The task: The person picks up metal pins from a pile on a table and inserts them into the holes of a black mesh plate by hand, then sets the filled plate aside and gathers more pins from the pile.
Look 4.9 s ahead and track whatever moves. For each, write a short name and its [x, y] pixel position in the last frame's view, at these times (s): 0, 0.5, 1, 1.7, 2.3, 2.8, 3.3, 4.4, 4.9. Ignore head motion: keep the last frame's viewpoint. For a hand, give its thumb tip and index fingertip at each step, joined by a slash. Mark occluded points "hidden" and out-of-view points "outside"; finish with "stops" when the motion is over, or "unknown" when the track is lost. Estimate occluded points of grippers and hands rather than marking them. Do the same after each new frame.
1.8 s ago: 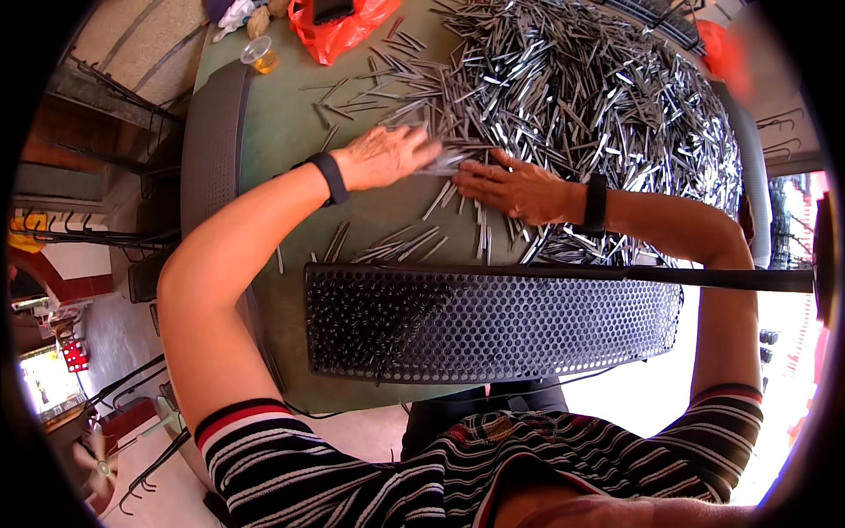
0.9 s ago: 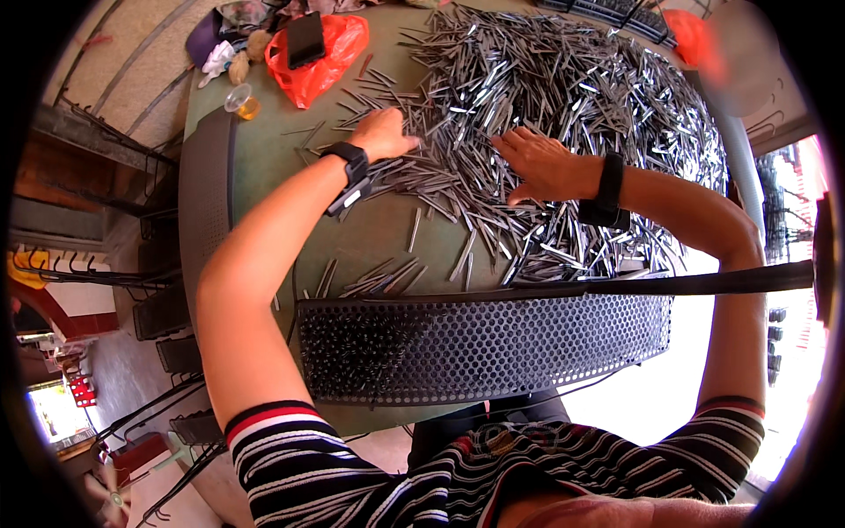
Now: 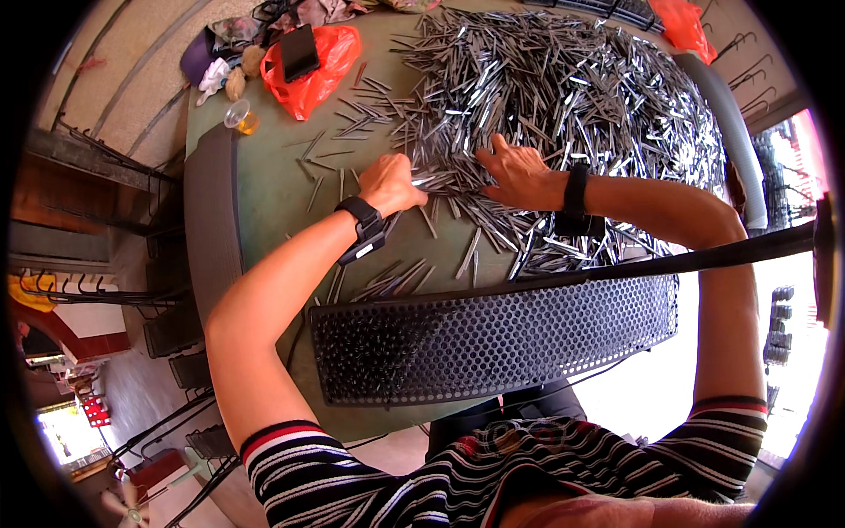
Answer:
bunch of metal pins: [422, 182] [387, 166] [420, 153] [437, 161] [430, 168] [443, 161] [438, 162] [553, 98] [547, 97]
left hand: [419, 199]/[398, 185] [389, 178]/[375, 170] [421, 172]/[405, 157] [448, 171]/[421, 170] [456, 167]/[421, 174] [453, 168]/[435, 172] [442, 166]/[430, 166] [590, 94]/[578, 89] [567, 71]/[551, 59]
right hand: [491, 193]/[490, 162] [498, 185]/[497, 173] [508, 187]/[478, 161] [716, 236]/[709, 209] [721, 275]/[719, 252] [713, 280]/[716, 258] [708, 254]/[702, 237] [545, 135]/[543, 137] [547, 117]/[544, 107]

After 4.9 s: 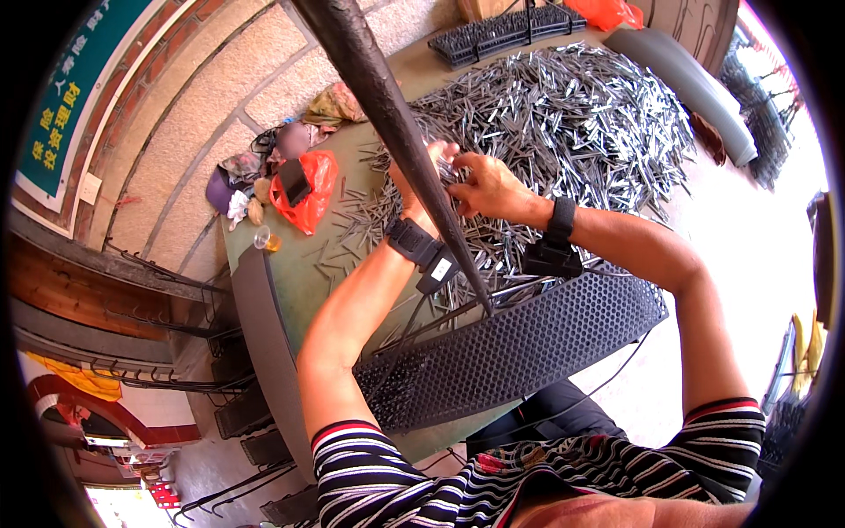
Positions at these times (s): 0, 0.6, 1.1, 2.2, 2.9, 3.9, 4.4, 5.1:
bunch of metal pins: [449, 172] [410, 187] [295, 332] [363, 455] [387, 445] [377, 456] [455, 413] [445, 426]
left hand: [451, 146]/[439, 143] [410, 162]/[412, 164] [319, 323]/[326, 328] [380, 447]/[379, 453] [381, 431]/[374, 434] [385, 447]/[378, 436] [476, 410]/[467, 402] [460, 421]/[460, 412]
right hand: [455, 187]/[455, 178] [471, 190]/[471, 170] [691, 311]/[688, 254] [490, 510]/[471, 475] [368, 465]/[368, 439] [462, 457]/[455, 443] [493, 391]/[455, 397] [479, 376]/[472, 367]

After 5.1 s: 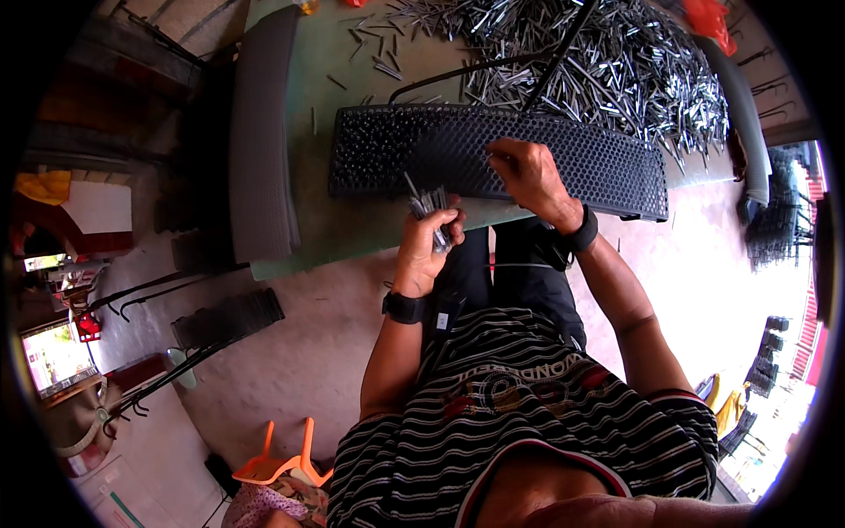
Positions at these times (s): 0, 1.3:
bunch of metal pins: [432, 211] [409, 204]
left hand: [453, 209]/[454, 202] [436, 199]/[428, 193]
right hand: [495, 163]/[491, 152] [470, 101]/[471, 100]

